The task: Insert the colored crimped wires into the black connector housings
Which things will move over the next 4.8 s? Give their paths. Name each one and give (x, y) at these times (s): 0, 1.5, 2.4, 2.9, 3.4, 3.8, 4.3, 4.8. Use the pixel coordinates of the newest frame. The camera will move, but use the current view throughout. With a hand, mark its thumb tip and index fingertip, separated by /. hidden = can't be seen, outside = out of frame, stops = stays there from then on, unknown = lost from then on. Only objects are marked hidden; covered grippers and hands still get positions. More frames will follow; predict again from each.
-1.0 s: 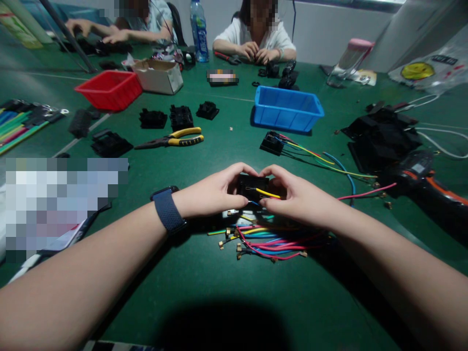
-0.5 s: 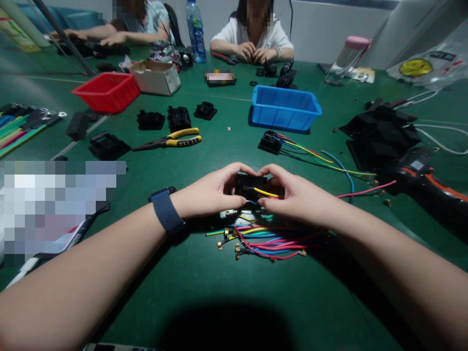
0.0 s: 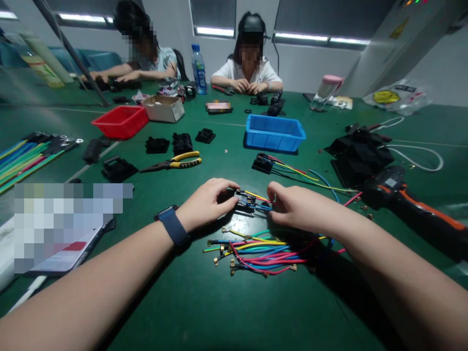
black connector housing with attached wires: (246, 203) (258, 156) stops
yellow-handled pliers: (175, 162) (175, 162) (175, 162) (175, 162) (175, 162) (175, 162) (189, 161) (186, 159)
black connector housing: (118, 170) (118, 170) (118, 170) (118, 170) (118, 170) (127, 163) (199, 183) (199, 183)
black connector housing: (205, 136) (205, 136) (226, 146) (228, 150) stops
left hand: (238, 199)/(240, 190) (210, 155)/(205, 153) (224, 147)/(226, 138) unknown
right hand: (272, 214)/(271, 203) (264, 198)/(266, 202) (263, 197)/(265, 201) (263, 197)/(264, 201) (262, 197)/(265, 200) (262, 197)/(266, 201) (263, 197)/(265, 200) (263, 198)/(261, 194)

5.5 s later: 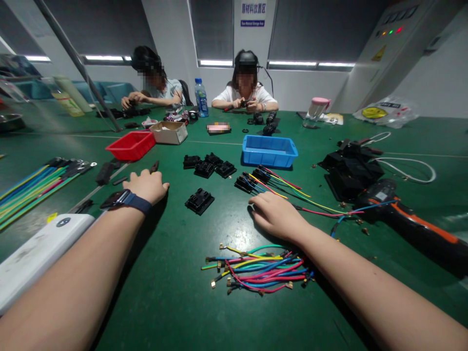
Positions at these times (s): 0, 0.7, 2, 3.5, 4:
black connector housing: (199, 201) (226, 205) (244, 214) (253, 220) (253, 219)
black connector housing: (226, 170) (226, 170) (223, 201) (234, 217) (234, 217)
black connector housing: (204, 170) (204, 170) (204, 170) (208, 178) (218, 196)
left hand: (176, 182)/(169, 179) (233, 216)/(223, 194) (215, 207)/(231, 191) (213, 185)/(210, 166) (216, 185)/(221, 181)
right hand: (255, 214)/(250, 207) (247, 219)/(244, 201) (247, 223)/(245, 207) (247, 229)/(244, 215) (246, 228)/(244, 214)

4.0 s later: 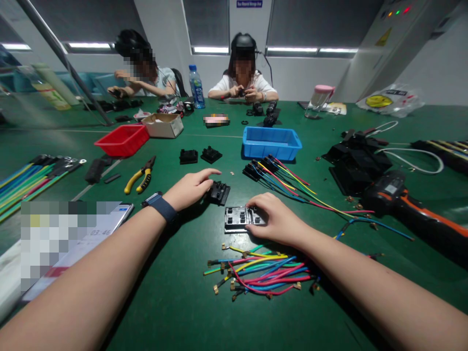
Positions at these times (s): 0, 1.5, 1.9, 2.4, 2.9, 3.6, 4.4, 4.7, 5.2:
black connector housing: (219, 193) (214, 213) stops
black connector housing: (211, 154) (211, 154) (213, 155) (221, 169) (232, 191) stops
black connector housing: (189, 156) (189, 156) (189, 156) (189, 156) (194, 160) (204, 173) (207, 179) (208, 190) (215, 195)
left hand: (215, 182)/(221, 176) (214, 223)/(220, 206) (216, 165)/(214, 148) (220, 177)/(222, 167) (202, 170)/(200, 159) (207, 178)/(203, 163) (200, 185)/(210, 172) (206, 193)/(207, 184) (227, 184)/(228, 183)
right hand: (249, 227)/(246, 212) (250, 224)/(247, 208) (250, 225)/(248, 209) (250, 225)/(248, 209) (250, 225)/(249, 206) (250, 224)/(248, 207) (251, 223)/(247, 205) (251, 223)/(247, 205) (251, 223)/(247, 199)

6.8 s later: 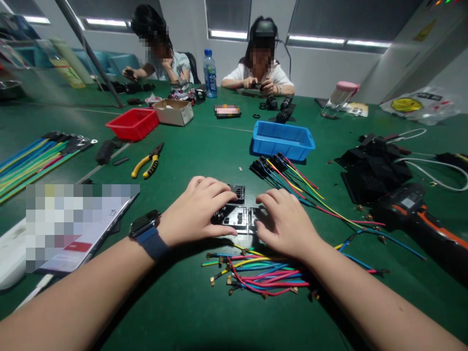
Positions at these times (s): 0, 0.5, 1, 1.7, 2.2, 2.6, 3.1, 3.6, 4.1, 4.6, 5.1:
black connector housing: (257, 220) (251, 219) (245, 213) (239, 212) (241, 212) (241, 213) (239, 213) stops
black connector housing: (235, 217) (230, 217) (224, 210) (221, 210) (221, 208) (221, 207) (220, 208) (212, 210) (212, 210) (212, 210) (217, 210)
black connector housing: (216, 216) (211, 211) (206, 206) hidden hidden hidden hidden hidden (190, 207) hidden hidden
black connector housing: (235, 194) (235, 194) (235, 194) (235, 194) (227, 185) (220, 188) stops
left hand: (238, 236)/(236, 202) (230, 229)/(228, 208) (221, 224)/(219, 203) (231, 224)/(233, 198) (232, 218)/(234, 182) (229, 218)/(225, 186) (227, 218)/(222, 186) (225, 205)/(222, 188) (196, 182)/(211, 176) (210, 190)/(218, 184) (225, 229)/(228, 200)
right hand: (259, 222)/(257, 207) (254, 225)/(252, 212) (260, 223)/(252, 206) (251, 223)/(246, 212) stops

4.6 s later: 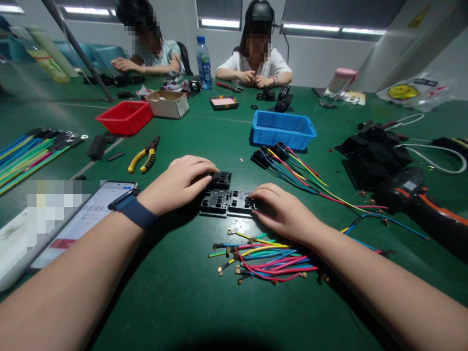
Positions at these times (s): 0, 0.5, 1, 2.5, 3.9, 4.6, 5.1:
black connector housing: (215, 202) (221, 201) (227, 200) hidden hidden hidden hidden
black connector housing: (203, 178) (190, 172) stops
bunch of colored crimped wires: (266, 258) (266, 258) (266, 258) (266, 258) (265, 253) (263, 249) (282, 247)
left hand: (213, 180)/(220, 174) (230, 219)/(231, 190) (235, 208)/(235, 194) (234, 207)/(233, 192) (235, 208)/(234, 193) (235, 208)/(234, 193) (257, 244)/(257, 223)
right hand: (257, 213)/(248, 201) (256, 213)/(247, 202) (261, 211)/(249, 202) (263, 250)/(267, 247) (266, 245)/(271, 251) (269, 260)/(270, 256) (313, 245)/(312, 238)

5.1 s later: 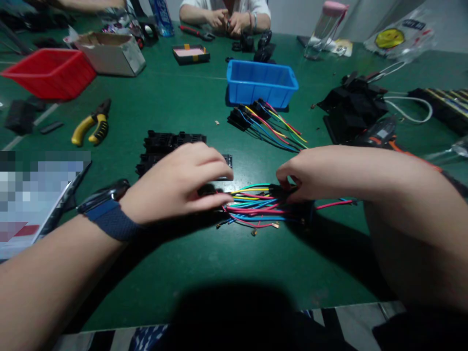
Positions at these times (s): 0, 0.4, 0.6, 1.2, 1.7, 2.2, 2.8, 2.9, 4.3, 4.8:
bunch of colored crimped wires: (262, 205) (268, 203) (267, 201) (258, 201) (248, 198) (243, 204) stops
yellow crimped wire: hidden hidden hidden hidden (278, 189) (271, 196) (271, 161) (272, 161) (271, 173) (272, 175)
left hand: (232, 201)/(233, 182) (237, 215)/(233, 216) (233, 208)/(232, 208) (234, 207)/(236, 201) (230, 204)/(225, 203) (230, 199)/(220, 191) (213, 171)/(215, 154) (211, 171)/(216, 155) (217, 165)/(217, 168) (218, 169)/(217, 170)
right hand: (290, 198)/(290, 192) (300, 191)/(295, 187) (301, 197)/(289, 190) (272, 212)/(263, 199) (264, 217)/(259, 226) (240, 205)/(240, 211) (239, 159)/(237, 155) (239, 160)/(235, 159) (236, 172)/(226, 169) (235, 175)/(229, 174)

